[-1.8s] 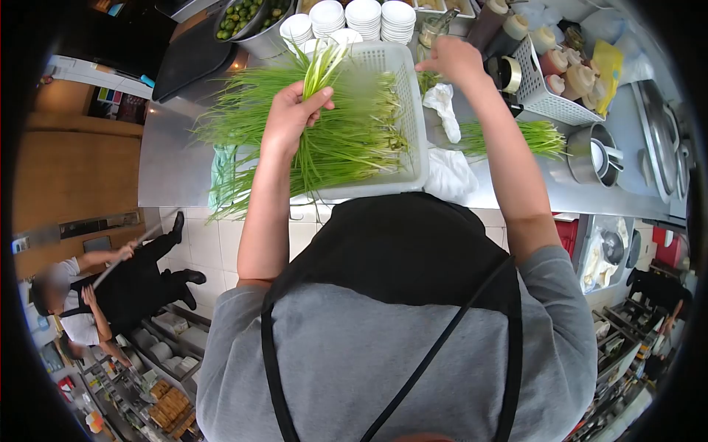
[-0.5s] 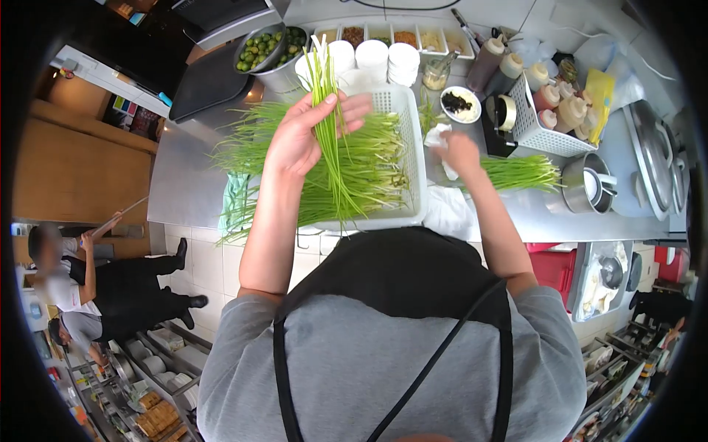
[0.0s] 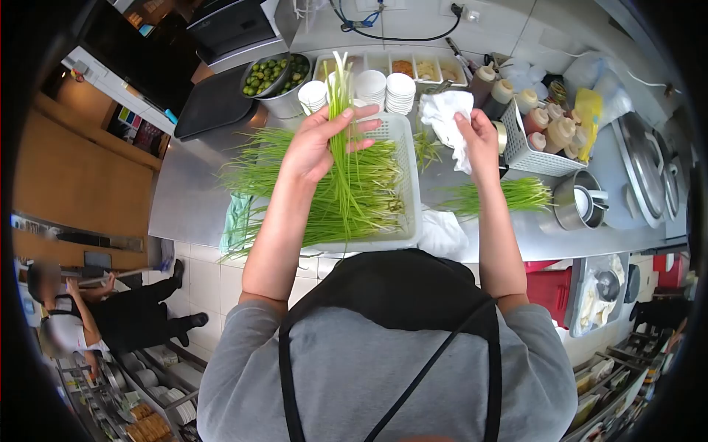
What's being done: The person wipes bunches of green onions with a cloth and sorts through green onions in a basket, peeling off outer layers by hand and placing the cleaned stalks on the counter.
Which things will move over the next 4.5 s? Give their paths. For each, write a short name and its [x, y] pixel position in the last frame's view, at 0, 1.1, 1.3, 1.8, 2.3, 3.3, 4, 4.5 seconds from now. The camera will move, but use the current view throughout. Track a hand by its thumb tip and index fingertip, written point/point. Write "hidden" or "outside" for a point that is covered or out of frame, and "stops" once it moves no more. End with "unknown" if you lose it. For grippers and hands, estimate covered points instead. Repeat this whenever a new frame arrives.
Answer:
white cloth: [447, 119] [454, 101] [459, 82] [423, 106] [415, 84] [398, 83] [425, 98] [401, 122]
bunch of peeled green onions: [340, 141] [420, 136] [433, 120] [365, 109] [346, 97] [383, 106] [408, 113] [399, 124]
left hand: [348, 109]/[363, 102] [442, 120]/[443, 115] [445, 114]/[436, 107] [395, 85]/[393, 85] [378, 68]/[369, 73] [386, 112]/[390, 121] [390, 123]/[374, 89] [374, 127]/[359, 89]
right hand: [458, 116]/[457, 117] [447, 109]/[448, 97] [449, 87]/[450, 76] [436, 67]/[417, 65] [486, 82]/[428, 68] [397, 81]/[409, 68] [422, 85]/[424, 77] [395, 108]/[400, 94]

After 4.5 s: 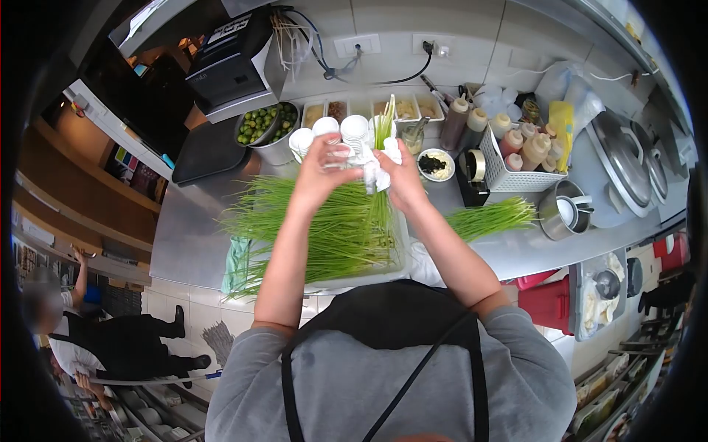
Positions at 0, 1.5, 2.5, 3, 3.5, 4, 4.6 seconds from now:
white cloth: [382, 164] [364, 173] [361, 187] [358, 192] [347, 198] [354, 199] [358, 181]
bunch of peeled green onions: [381, 166] [368, 172] [360, 177] [356, 182] [334, 174] [279, 173] [319, 202]
left hand: [358, 171]/[342, 137] [336, 162]/[336, 154] [352, 153]/[346, 140] [350, 151]/[363, 149] [304, 129]/[318, 139] [192, 131]/[201, 137] [330, 153]/[329, 159]
right hand: [376, 151]/[380, 138] [364, 163]/[367, 146] [353, 179]/[355, 160] [351, 180]/[352, 164] [343, 191]/[342, 176] [350, 197]/[349, 186] [353, 180]/[356, 164]

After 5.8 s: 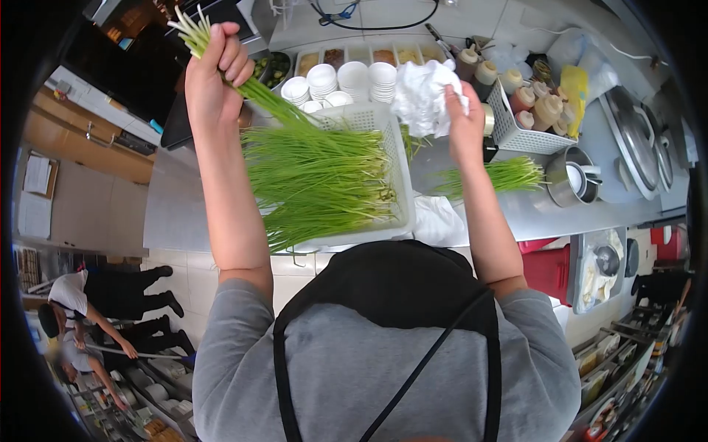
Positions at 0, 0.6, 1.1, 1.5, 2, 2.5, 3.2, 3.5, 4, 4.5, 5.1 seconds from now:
white cloth: [426, 97] [593, 214] [587, 188] [522, 158] [435, 173] [423, 180] stops
bunch of peeled green onions: [263, 97] [510, 164] [502, 174] [502, 174] [502, 174] hidden hidden hidden hidden hidden hidden
large heap of green onions: [315, 179] [315, 179] [315, 179] [315, 179] [315, 179] [314, 180] [312, 175] [312, 172] [308, 165] [315, 163] [300, 165]
left hand: [216, 29]/[237, 28] [552, 162]/[556, 143] [530, 162]/[537, 150] [482, 187]/[484, 167] [351, 214]/[350, 206] [326, 183]/[318, 174] [321, 160]/[317, 145] [331, 186]/[344, 161] [320, 164]/[328, 142] [327, 162]/[331, 136] [330, 180]/[346, 146]
right hand: [447, 88]/[443, 83] [602, 224]/[599, 217] [571, 195]/[569, 189] [487, 164]/[487, 152] [429, 190]/[427, 171] [415, 174]/[414, 154] [401, 182]/[399, 167] [397, 201]/[388, 175] [401, 201]/[388, 175] [400, 182]/[393, 164] [380, 158]/[375, 145]

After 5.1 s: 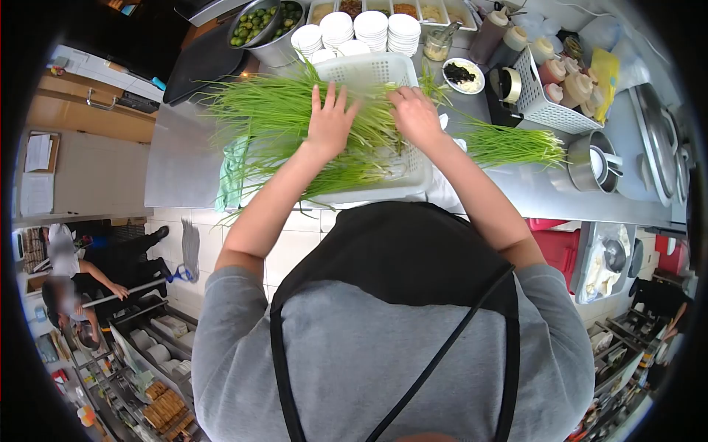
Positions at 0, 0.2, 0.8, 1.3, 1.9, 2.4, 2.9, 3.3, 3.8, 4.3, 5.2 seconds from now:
large heap of green onions: [308, 113] [308, 105] [312, 95] stops
small bunch of green onion stalks: hidden hidden hidden hidden hidden [346, 131] [338, 115] [318, 112] [315, 111] [319, 107] [364, 111]
left hand: [340, 131]/[360, 95] [340, 100]/[350, 78] [350, 147]/[349, 141] [343, 167]/[346, 164] [335, 152]/[341, 148] [353, 131]/[357, 123] [345, 117]/[343, 109] [324, 112]/[318, 106] [320, 107]/[318, 107] [324, 104]/[321, 102] [361, 96]/[373, 104]
right hand: [397, 110]/[392, 97] [406, 119]/[399, 109] [399, 123]/[392, 117] [386, 131]/[374, 126] [385, 131]/[383, 131] [376, 130]/[379, 128] [387, 115]/[387, 109] [413, 90]/[411, 87] [455, 29]/[446, 28] outside [406, 66]/[399, 72]

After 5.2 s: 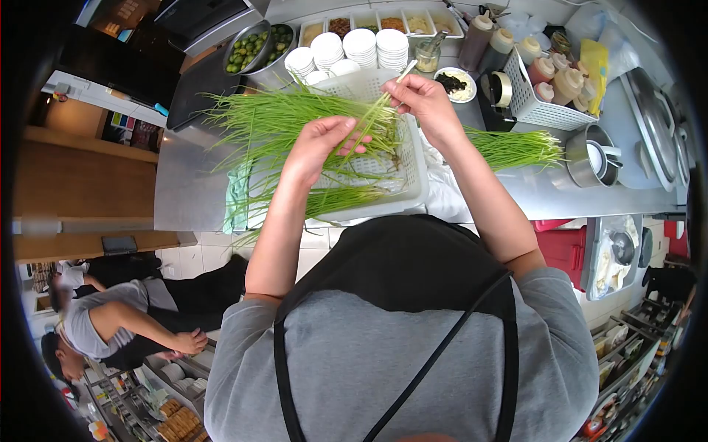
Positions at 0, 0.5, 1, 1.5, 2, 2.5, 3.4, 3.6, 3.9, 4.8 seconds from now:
small bunch of green onion stalks: [354, 133] [350, 133] [297, 131] [290, 150] [329, 145] [326, 152] [314, 155] [306, 147] [312, 149] [332, 150]
left hand: [350, 118]/[363, 125] [356, 128]/[363, 129] [311, 124]/[315, 122] [301, 150]/[298, 146] [338, 147]/[339, 149] [332, 152]/[333, 150] [318, 153]/[321, 153] [311, 148]/[313, 147] [319, 150]/[320, 149] [339, 149]/[343, 149]
right hand: [390, 86]/[384, 91] [380, 90]/[380, 95] [375, 117]/[372, 113] [377, 175]/[377, 168] [389, 140]/[379, 130] [379, 134]/[376, 127] [422, 78]/[417, 68] [380, 142]/[374, 137] [370, 182]/[366, 178] [360, 139]/[359, 142]

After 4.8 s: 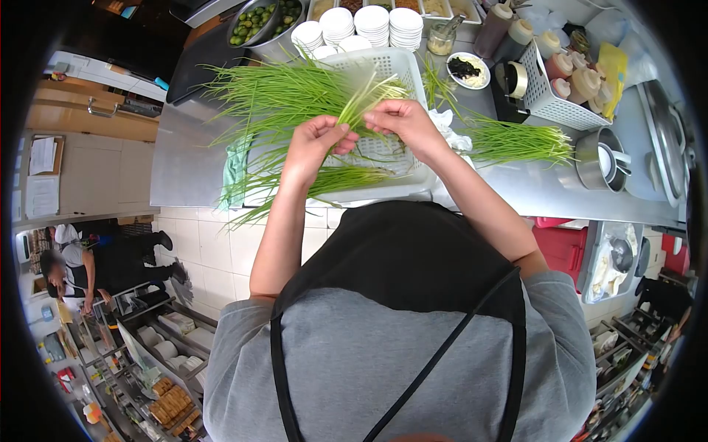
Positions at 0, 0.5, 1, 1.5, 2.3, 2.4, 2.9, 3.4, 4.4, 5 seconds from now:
small bunch of green onion stalks: [337, 127] [331, 126] [336, 127] [312, 123] [332, 130] [332, 131] [325, 133] [322, 127] [336, 129] [329, 132]
left hand: [346, 126]/[350, 126] [334, 125]/[339, 130] [350, 128]/[351, 132] [324, 122]/[324, 124] [345, 133]/[345, 132] [345, 134]/[346, 133] [336, 136]/[336, 137] [336, 127]/[335, 129] [349, 133]/[350, 129] [343, 130]/[342, 127]
right hand: [369, 117]/[367, 120] [405, 87]/[399, 90] [418, 66]/[416, 61] [375, 163]/[371, 158] [372, 132]/[370, 127] [371, 124]/[369, 118] [430, 52]/[427, 48] [379, 166]/[381, 163] [363, 121]/[366, 125] [412, 77]/[408, 79]

